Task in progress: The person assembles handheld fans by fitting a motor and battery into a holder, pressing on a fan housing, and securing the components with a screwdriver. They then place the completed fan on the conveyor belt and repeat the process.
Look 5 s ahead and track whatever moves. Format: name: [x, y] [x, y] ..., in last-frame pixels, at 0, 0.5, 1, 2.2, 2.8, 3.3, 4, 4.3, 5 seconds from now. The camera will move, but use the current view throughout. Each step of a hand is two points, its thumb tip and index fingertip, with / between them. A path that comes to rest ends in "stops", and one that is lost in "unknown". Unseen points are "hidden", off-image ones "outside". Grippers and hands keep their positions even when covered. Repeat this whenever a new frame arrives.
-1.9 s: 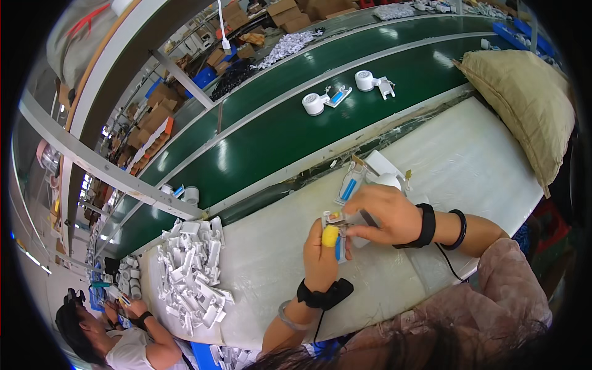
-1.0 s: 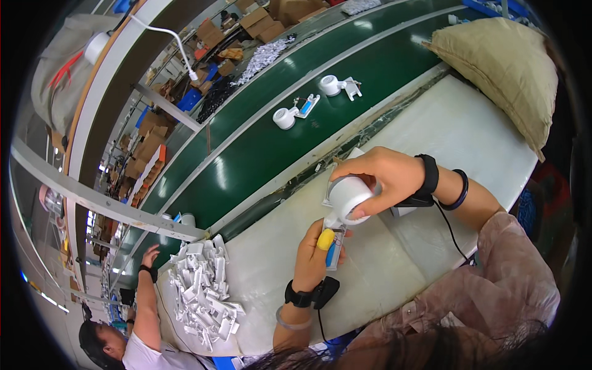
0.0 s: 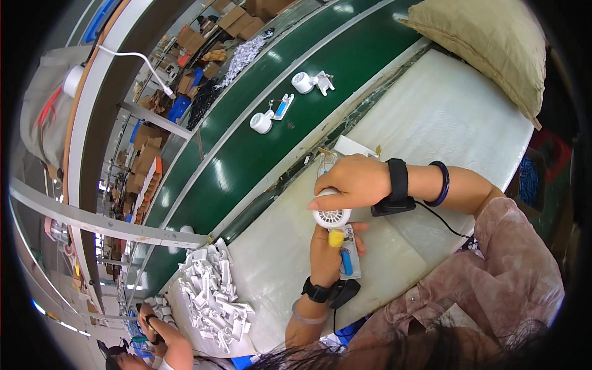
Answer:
white round fan head: [331, 209] [301, 212] [280, 219] [262, 210] [265, 202] [260, 208] [248, 222] [248, 222] [258, 216]
fan handle holder with blue battery: [347, 256] [334, 251] [324, 247] [305, 235] [306, 219] [300, 224] [292, 231] [292, 233] [299, 233]
white plastic handle cover: hidden hidden hidden hidden hidden [278, 252] [330, 209] [308, 241] [317, 238]
left hand: [339, 224]/[346, 215] [316, 223]/[323, 213] [279, 222]/[298, 202] [265, 215]/[272, 200] [265, 203]/[273, 198] [265, 208]/[267, 194] [249, 221]/[251, 216] [250, 221]/[253, 217] [259, 216]/[261, 211]
right hand: [317, 210]/[328, 197] [284, 220]/[299, 201] [265, 221]/[275, 205] [286, 254]/[264, 228] [251, 322]/[245, 320] [270, 251]/[268, 243] [340, 230]/[334, 209] [328, 246]/[299, 251] [326, 238]/[305, 250]

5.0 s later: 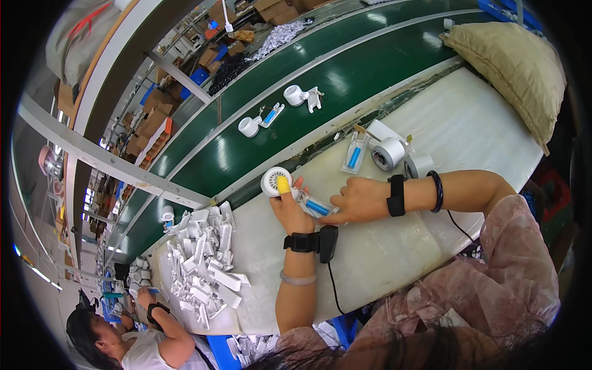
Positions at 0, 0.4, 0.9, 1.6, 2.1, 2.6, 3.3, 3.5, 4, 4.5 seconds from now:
white plastic handle cover: [337, 213] [337, 213] [338, 212] [340, 210] [346, 198] [349, 199] [317, 194] [321, 187] [326, 183] [331, 178]
right hand: [345, 214]/[322, 223] [345, 215]/[328, 219] [343, 216]/[328, 216] [345, 209]/[329, 211] [355, 207]/[345, 185] [355, 206]/[354, 190] [314, 212]/[315, 191] [318, 203]/[317, 185] [319, 195]/[319, 176] [322, 196]/[325, 175]

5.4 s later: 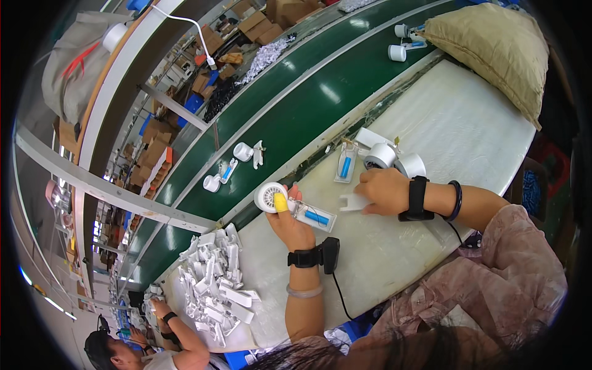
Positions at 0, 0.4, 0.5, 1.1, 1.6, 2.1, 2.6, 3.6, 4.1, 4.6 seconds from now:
fan handle holder with blue battery: [314, 217] [315, 217] [317, 218] [322, 219] hidden hidden hidden [320, 212] [321, 211] [326, 211]
white plastic handle cover: [354, 202] [319, 193] [314, 188] [309, 189] [312, 211] [311, 212] [317, 212] [319, 219] [320, 218] [324, 219]
left hand: [277, 196]/[274, 191] [279, 197]/[274, 191] [282, 196]/[278, 191] [288, 197]/[284, 190] [278, 199]/[278, 196] [284, 199]/[282, 193] [299, 196]/[286, 187] [300, 202]/[292, 181] [303, 203]/[289, 182] unknown
right hand: [369, 210]/[366, 194] [324, 194]/[319, 195] [317, 187]/[311, 192] [310, 188]/[309, 193] [324, 225]/[325, 202] [322, 225]/[329, 208] [325, 226]/[332, 205] [326, 232]/[318, 197] stops

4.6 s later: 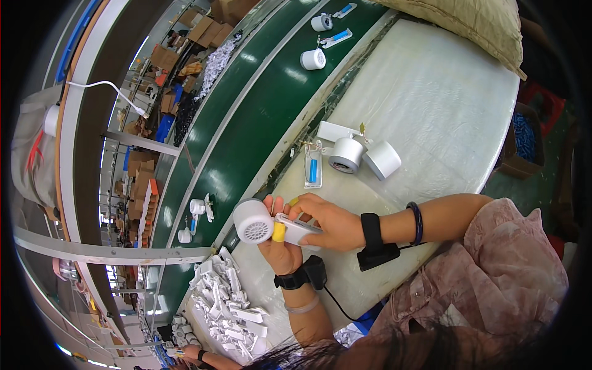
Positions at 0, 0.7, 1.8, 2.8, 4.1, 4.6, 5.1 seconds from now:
white round fan head: [251, 221] [256, 219] [260, 219] [249, 219] [208, 172] [202, 180] [202, 180]
fan handle holder with blue battery: [300, 227] [304, 222] [309, 221] [301, 222] [206, 193] [201, 208] [201, 208]
white plastic handle cover: [300, 235] [309, 234] [313, 230] [303, 231] [206, 193] [201, 208] [201, 208]
white round fan head: [197, 206] [197, 206] [197, 206] [197, 206] [197, 206] [197, 206] [147, 240]
fan handle holder with blue battery: [209, 208] [209, 208] [209, 208] [209, 208] [209, 208] [182, 226] [159, 229]
right hand: [304, 242]/[292, 218] [297, 239]/[295, 219] [302, 241]/[291, 223] [304, 259]/[310, 246] [316, 240]/[319, 240] [314, 242]/[315, 242] [318, 237]/[320, 238]

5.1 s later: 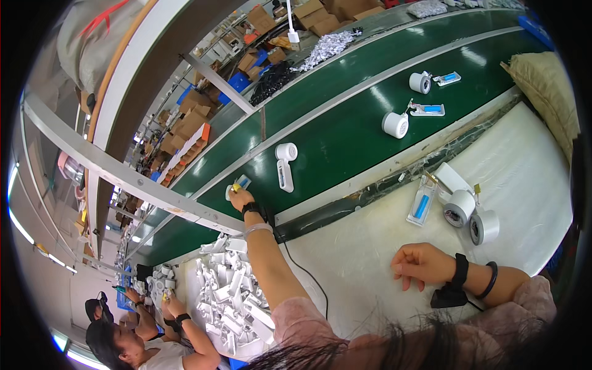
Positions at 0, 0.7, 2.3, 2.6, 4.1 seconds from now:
fan handle holder with blue battery: [241, 183] [354, 242] [403, 301] [408, 291] [429, 279]
left hand: [238, 186]/[237, 187] [343, 211]/[355, 209] [425, 284]/[427, 274] [420, 268]/[422, 260] [429, 269]/[433, 250]
right hand: [398, 269]/[395, 270] [412, 240]/[406, 222] [239, 334]/[252, 322] [418, 103]/[422, 104] [444, 278]/[427, 248]

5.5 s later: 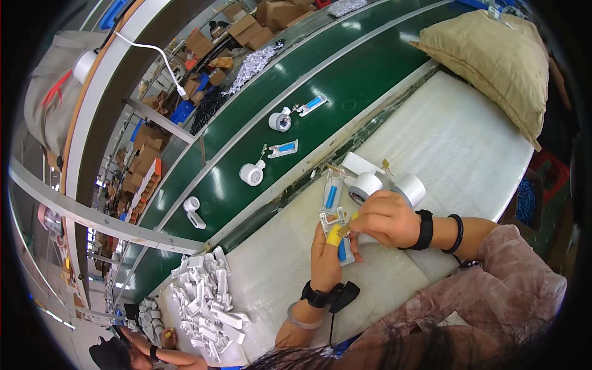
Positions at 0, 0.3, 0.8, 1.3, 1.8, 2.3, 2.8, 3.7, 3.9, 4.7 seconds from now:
white round fan head: [368, 238] [368, 238] [368, 238] [368, 238] [368, 238] [368, 238] [355, 226] [362, 199] [362, 200] hidden
fan handle holder with blue battery: [339, 238] [342, 239] [344, 236] [346, 235] [343, 235] [347, 232] [329, 239] [318, 229] [320, 231] [212, 213]
left hand: [338, 229]/[343, 216] [346, 237]/[342, 216] [348, 239]/[345, 219] [352, 240]/[348, 220] [349, 239]/[344, 217] [348, 236]/[347, 218] [315, 229]/[334, 217] [323, 223]/[324, 218] [326, 226]/[326, 221] [211, 206]/[205, 208]
right hand: [363, 229]/[356, 224] [361, 231]/[356, 227] [365, 232]/[358, 229] [367, 230]/[359, 229] [362, 230]/[358, 228] [361, 231]/[358, 227] [358, 250]/[344, 207] [366, 221]/[360, 178] [366, 224]/[361, 178] [363, 216]/[359, 205]

